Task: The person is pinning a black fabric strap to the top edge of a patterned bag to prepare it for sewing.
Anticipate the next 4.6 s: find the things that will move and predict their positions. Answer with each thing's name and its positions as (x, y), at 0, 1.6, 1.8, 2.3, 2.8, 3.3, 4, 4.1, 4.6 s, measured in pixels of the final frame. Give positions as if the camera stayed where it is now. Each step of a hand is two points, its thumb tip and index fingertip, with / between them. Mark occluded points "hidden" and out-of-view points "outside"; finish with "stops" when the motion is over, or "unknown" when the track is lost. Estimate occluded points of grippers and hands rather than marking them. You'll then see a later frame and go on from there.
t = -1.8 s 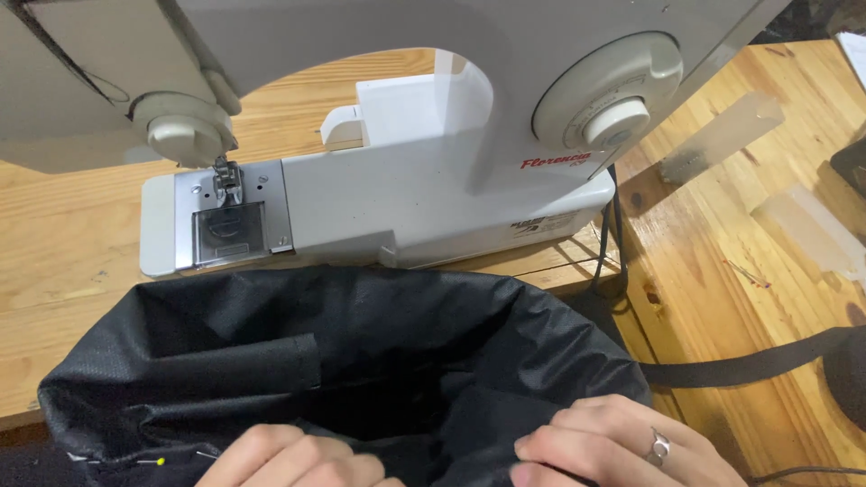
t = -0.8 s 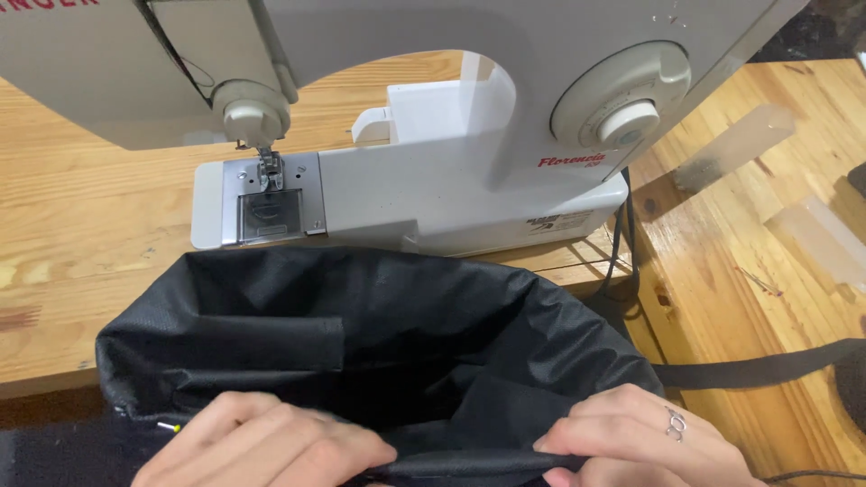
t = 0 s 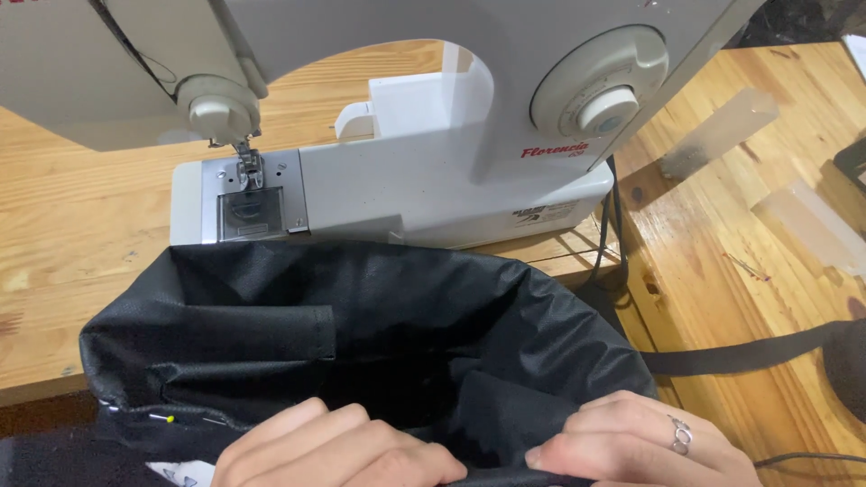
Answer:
black fabric strap: (704, 361) (684, 354) (684, 350) (686, 357) (686, 358) (699, 364) (679, 371) stops
left hand: (384, 432)/(445, 485) (382, 472)/outside (412, 470)/outside (396, 442)/(440, 480) (437, 440)/(428, 450) outside/(445, 435) outside/(434, 453) outside/(437, 451) outside/(433, 455)
right hand: (548, 473)/(534, 474) (520, 461)/(480, 449) (486, 463)/(464, 456) (498, 465)/(486, 457) (485, 472)/(493, 432) (485, 475)/(503, 438) (494, 480)/(479, 483) (497, 465)/(473, 482) (495, 457)/(499, 476)

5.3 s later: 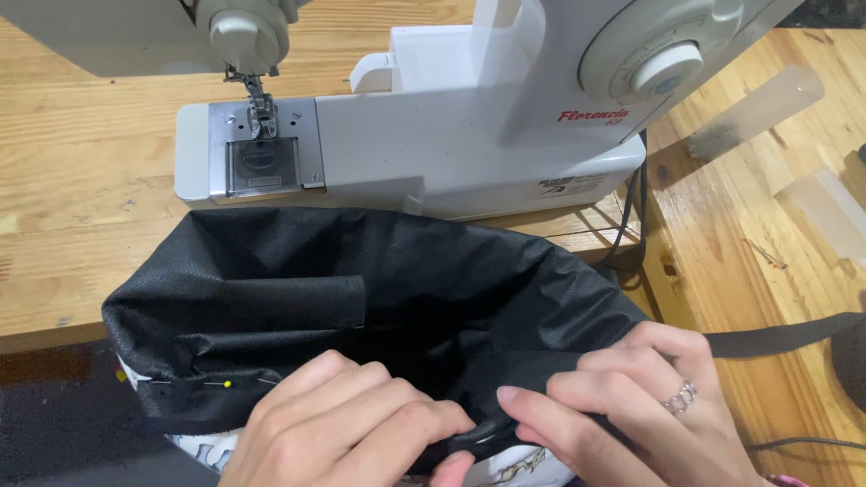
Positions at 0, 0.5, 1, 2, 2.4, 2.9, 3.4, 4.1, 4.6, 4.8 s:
patterned bag with black lining: (386, 325) (398, 321) (392, 330) (396, 326) (416, 308) (410, 298) (404, 289) (412, 300) stops
black fabric strap: (733, 344) (734, 345) (720, 340) (566, 463) (764, 339) (762, 335) (760, 331) stops
left hand: (476, 445)/(454, 431) (507, 461)/(475, 435) (497, 453)/(466, 445) (491, 446)/(458, 442) (458, 406)/(464, 441) unknown
right hand: (532, 404)/(509, 394) (538, 426)/(528, 406) (525, 447)/(522, 423) (677, 351)/(660, 299) (771, 263)/(779, 249) (761, 239)/(771, 250) (797, 248)/(786, 228) (794, 256)/(806, 249) (757, 262)/(771, 273) (760, 263)/(775, 286)

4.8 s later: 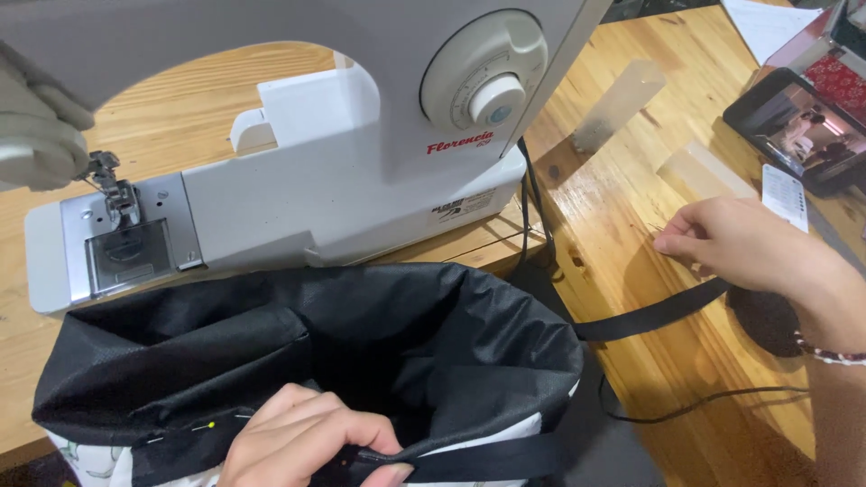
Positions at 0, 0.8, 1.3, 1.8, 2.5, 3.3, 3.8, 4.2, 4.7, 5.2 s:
patterned bag with black lining: (314, 365) (325, 380) (321, 379) (324, 380) (330, 382) (288, 397) (291, 395) (301, 396) (315, 393) (326, 390)
black fabric strap: (633, 323) (618, 338) (607, 340) (605, 342) (590, 344) (589, 348) (583, 353) (578, 351) (558, 353) (561, 350)
pink-headed sewing pin: (656, 238) (432, 475) (429, 476) (425, 474) (415, 485) (439, 453) (442, 464) (443, 484) outside outside
left hand: (415, 458)/(390, 457) (412, 470)/(390, 465) (413, 485)/(395, 470) outside/(392, 469) outside/(395, 484) outside/(386, 481) outside outside outside outside
right hand: (655, 242)/(673, 260) (451, 475)/(439, 486) (436, 472)/(438, 482) (450, 464)/(433, 461) outside/(427, 474) (446, 484)/(456, 448) outside/(460, 459) outside/(465, 477) outside outside/(480, 458)

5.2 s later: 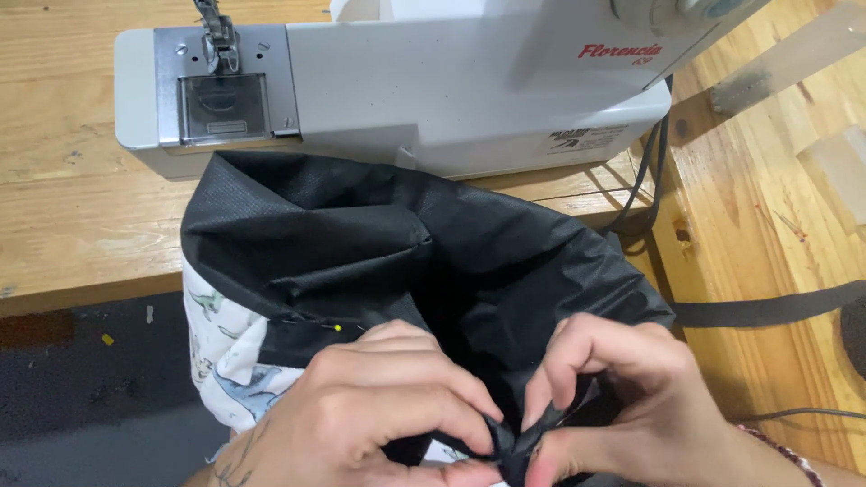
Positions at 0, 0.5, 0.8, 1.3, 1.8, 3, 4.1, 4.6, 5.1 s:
patterned bag with black lining: (419, 298) (413, 280) (412, 281) (429, 259) (438, 261) (411, 395) outside outside outside
black fabric strap: (731, 314) (763, 316) (779, 319) (812, 323) (811, 322) outside outside outside hidden
pink-headed sewing pin: (532, 453) (546, 402) (538, 394) hidden hidden outside hidden hidden hidden
left hand: (497, 476)/(481, 443) (491, 415)/(466, 407) (541, 418)/(488, 399) (523, 364)/(556, 309) (517, 379)/(558, 330) outside outside outside unknown
right hand: (519, 478)/(576, 408) (539, 445)/(583, 421) (564, 416)/(559, 393) (584, 385)/(581, 366) (581, 386)/(578, 367) outside outside outside unknown

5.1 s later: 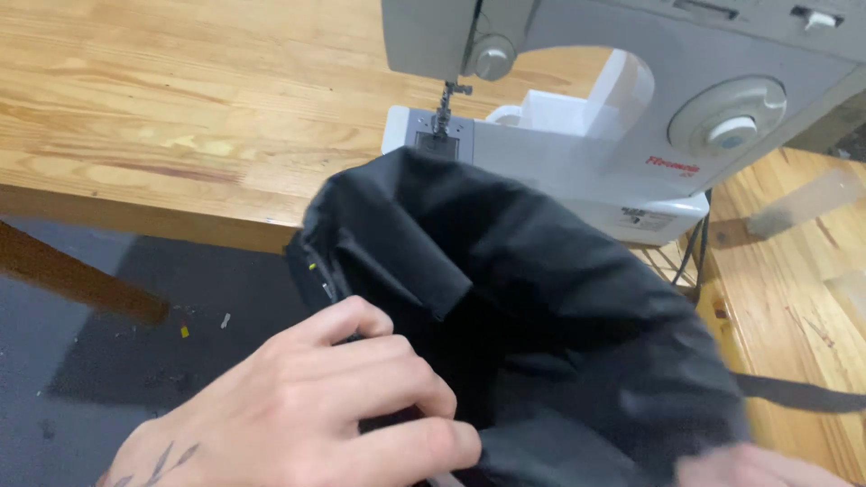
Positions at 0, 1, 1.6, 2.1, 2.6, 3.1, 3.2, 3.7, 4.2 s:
patterned bag with black lining: (514, 325) (523, 310) (531, 313) (532, 298) (533, 269) (523, 268) (521, 267) stops
black fabric strap: (785, 394) (768, 354) (772, 355) (765, 338) (807, 331) (772, 316) (767, 314) (759, 312) (786, 322)
left hand: (454, 450)/(459, 442) (501, 403)/(512, 401) (525, 368)/(518, 377) (526, 342)/(526, 367) (552, 355)/(526, 356) (553, 343)/(527, 343) (548, 337)/(523, 341) (541, 323)/(520, 333) (541, 319)/(521, 338)

